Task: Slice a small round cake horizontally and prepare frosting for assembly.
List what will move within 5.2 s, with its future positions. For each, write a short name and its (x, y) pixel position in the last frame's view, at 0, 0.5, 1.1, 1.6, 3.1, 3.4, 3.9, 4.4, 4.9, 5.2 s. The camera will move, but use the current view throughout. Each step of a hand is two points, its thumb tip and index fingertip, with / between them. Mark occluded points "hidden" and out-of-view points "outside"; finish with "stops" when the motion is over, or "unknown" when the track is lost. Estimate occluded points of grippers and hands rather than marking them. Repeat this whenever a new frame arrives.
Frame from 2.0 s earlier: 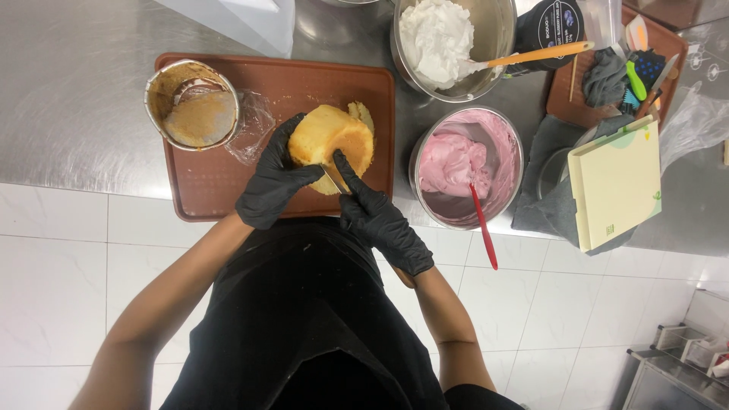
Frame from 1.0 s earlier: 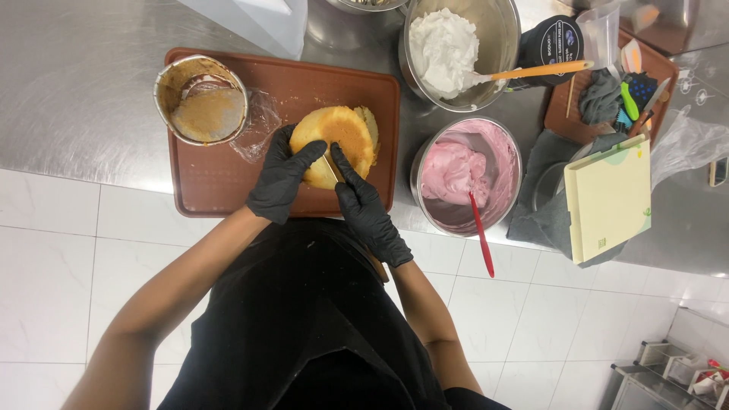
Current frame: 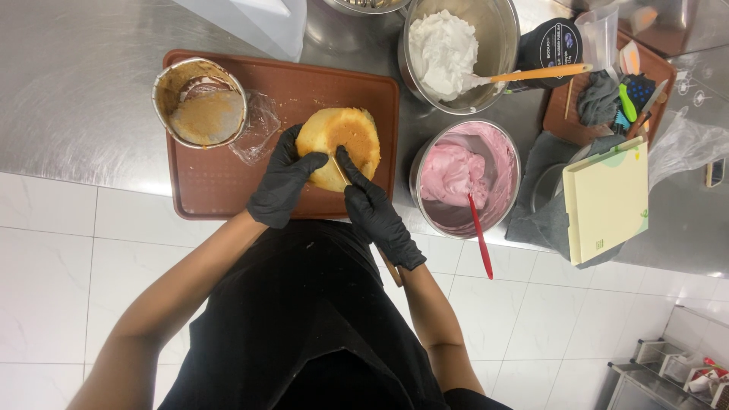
round sponge cake: (338, 146) (330, 140) (312, 144) (307, 153) (312, 154) (310, 155) (309, 158) (304, 156) (307, 151) (308, 145)
wooden-handled knife: (355, 196) (343, 192) (331, 197) (332, 200) (336, 196) (346, 207) (351, 206) (346, 184) (375, 183) (354, 174)
left hand: (321, 157)/(314, 130) (316, 148)/(304, 129) (298, 148)/(290, 138) (295, 150)/(286, 145) (308, 157)/(295, 141) (305, 159)/(294, 142) (304, 161)/(293, 142) (303, 158)/(292, 140) (305, 153)/(279, 124) (308, 148)/(278, 108)
right hand: (349, 189)/(340, 155) (337, 196)/(334, 151) (322, 185)/(318, 152) (324, 180)/(312, 159) (329, 182)/(319, 161) (335, 175)/(319, 165) (340, 173)/(326, 161) (325, 159)/(318, 157) (365, 154)/(366, 145) (349, 191)/(347, 180)

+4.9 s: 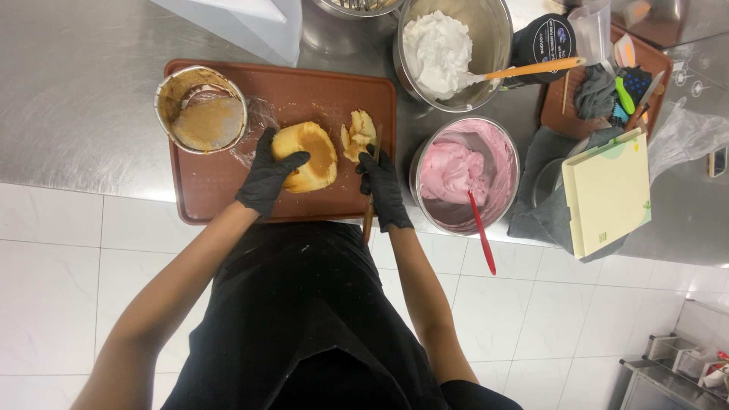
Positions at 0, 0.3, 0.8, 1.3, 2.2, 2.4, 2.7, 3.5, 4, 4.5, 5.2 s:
round sponge cake: (305, 156) (306, 150) (311, 140) (311, 137) (306, 133) (305, 131) (304, 130) (303, 127) (299, 127) (297, 124) (315, 142)
wooden-handled knife: (372, 186) (352, 177) (341, 186) (348, 198) (339, 176) (341, 186) (337, 178) (330, 168) (324, 162) (321, 159) (333, 175)
left hand: (303, 158)/(277, 130) (306, 153)/(275, 115) (333, 157)/(291, 96) (327, 173)/(314, 101) (325, 167)/(305, 87) (323, 165)/(302, 86) (322, 165)/(301, 85) (317, 157)/(294, 79) (313, 154)/(291, 78) (309, 145)/(288, 74) (336, 195)/(321, 115)
right hand: (362, 158)/(363, 148) (347, 195)/(346, 183) (338, 200)/(342, 178) (347, 214)/(353, 193) (337, 195)/(342, 171) (341, 201)/(344, 180) (336, 194)/(340, 170) (328, 187)/(333, 163) (323, 179)/(327, 156) (320, 173)/(323, 152) (333, 194)/(337, 168)

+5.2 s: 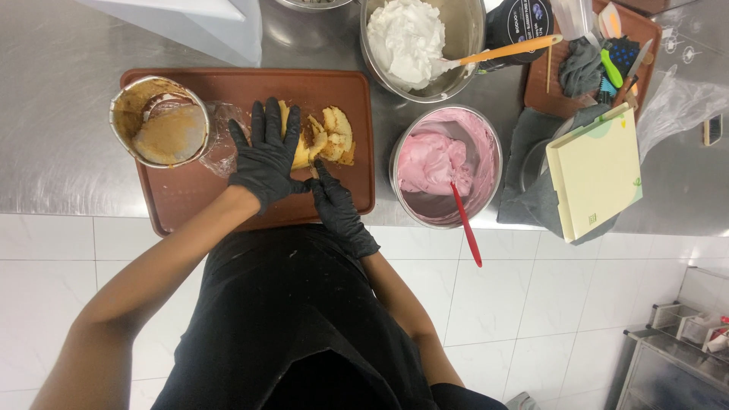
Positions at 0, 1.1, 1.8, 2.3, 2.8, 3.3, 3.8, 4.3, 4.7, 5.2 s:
wooden-handled knife: (313, 169) (318, 176) (312, 168) (312, 168) (328, 173) (305, 162) (306, 166) stops
left hand: (315, 189)/(291, 106) (304, 167)/(286, 90) (303, 166)/(285, 90) (300, 166)/(280, 89) (283, 182)/(269, 112) (290, 159)/(261, 92) (291, 151)/(263, 90) (290, 152)/(266, 95) (289, 149)/(264, 94) (289, 144)/(264, 92)
right hand: (314, 188)/(317, 161) (318, 195)/(322, 170) (313, 187)/(317, 159) (313, 185)/(318, 162) (339, 194)/(331, 191) (314, 196)/(317, 167) stops

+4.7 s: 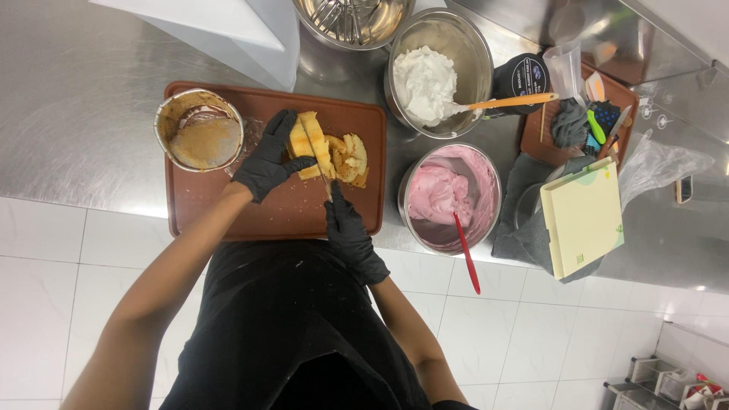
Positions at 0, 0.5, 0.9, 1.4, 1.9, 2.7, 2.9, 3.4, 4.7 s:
wooden-handled knife: (323, 180) (326, 182) (323, 174) (336, 191) (333, 190) (327, 182) (331, 184) (332, 192) (324, 193)
left hand: (311, 164)/(294, 113) (311, 160)/(293, 111) (319, 173)/(286, 101) (318, 168)/(292, 116) (315, 157)/(305, 121) (313, 143)/(308, 122) (309, 142)/(308, 133) (315, 168)/(283, 123) (306, 147)/(294, 121)
right hand: (328, 209)/(335, 181) (331, 212)/(337, 185) (324, 196)/(331, 168) (340, 214)/(344, 186) (338, 215)/(342, 186) (334, 210)/(335, 182) (336, 212)/(339, 182) (338, 220)/(343, 190) (329, 220)/(334, 191)

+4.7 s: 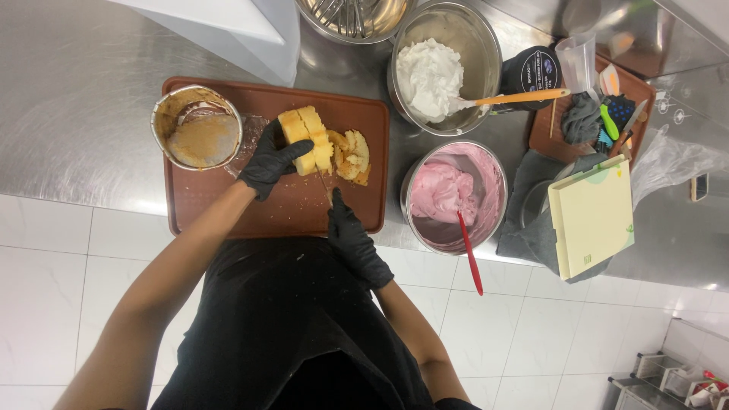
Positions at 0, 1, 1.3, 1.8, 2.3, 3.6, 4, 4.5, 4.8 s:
round sponge cake: (305, 139) (307, 154) (315, 152) (310, 146) (309, 144) (305, 136) (303, 135) (302, 135) (298, 140)
wooden-handled knife: (327, 190) (329, 195) (330, 198) (328, 190) (323, 185) (318, 181) (317, 180) (355, 220) (348, 171)
left hand: (309, 144)/(297, 116) (310, 149)/(288, 132) (338, 168)/(312, 116) (326, 145)/(307, 109) (321, 134)/(312, 112) (311, 116)/(306, 107) (309, 111)/(305, 106) (308, 118)/(302, 101) (308, 131)/(301, 104)
right hand: (331, 218)/(337, 188) (333, 216)/(337, 187) (338, 220)/(343, 191) (331, 216)/(337, 184) (326, 207)/(331, 178) (321, 201)/(326, 175) (320, 200)/(325, 173) (361, 249)/(362, 225) (346, 205)/(358, 177)

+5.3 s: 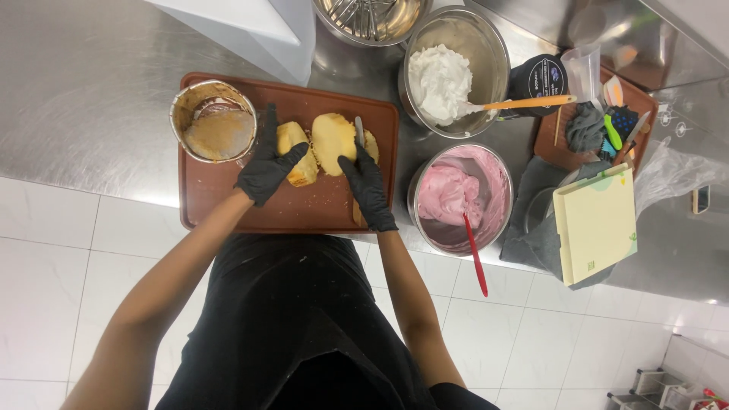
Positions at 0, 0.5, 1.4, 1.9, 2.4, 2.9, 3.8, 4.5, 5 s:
round sponge cake: (295, 154) (296, 164) (302, 167) (302, 167) (302, 167) (302, 167) hidden hidden hidden
round sponge cake slice: (334, 142) (359, 142) (320, 174) (320, 174) (320, 174) (320, 174) hidden hidden hidden
orange-handled spatula: (518, 104) (518, 104) (524, 106) (495, 125) (509, 137) (496, 133) (595, 139) stops
left hand: (304, 151)/(274, 111) (293, 165)/(270, 131) (295, 174)/(291, 146) (407, 101)/(408, 105) (411, 99)/(410, 97) (408, 95)/(406, 91) (416, 125)/(411, 121) (567, 265)/(575, 241) (556, 260)/(556, 241)
right hand: (339, 159)/(348, 142) (371, 156)/(371, 144) (498, 109)/(510, 103) (499, 129)/(497, 123) (505, 150)/(507, 139) (488, 140)/(477, 136) (655, 195)/(645, 180) (618, 125)/(621, 117) (643, 140)/(651, 132)

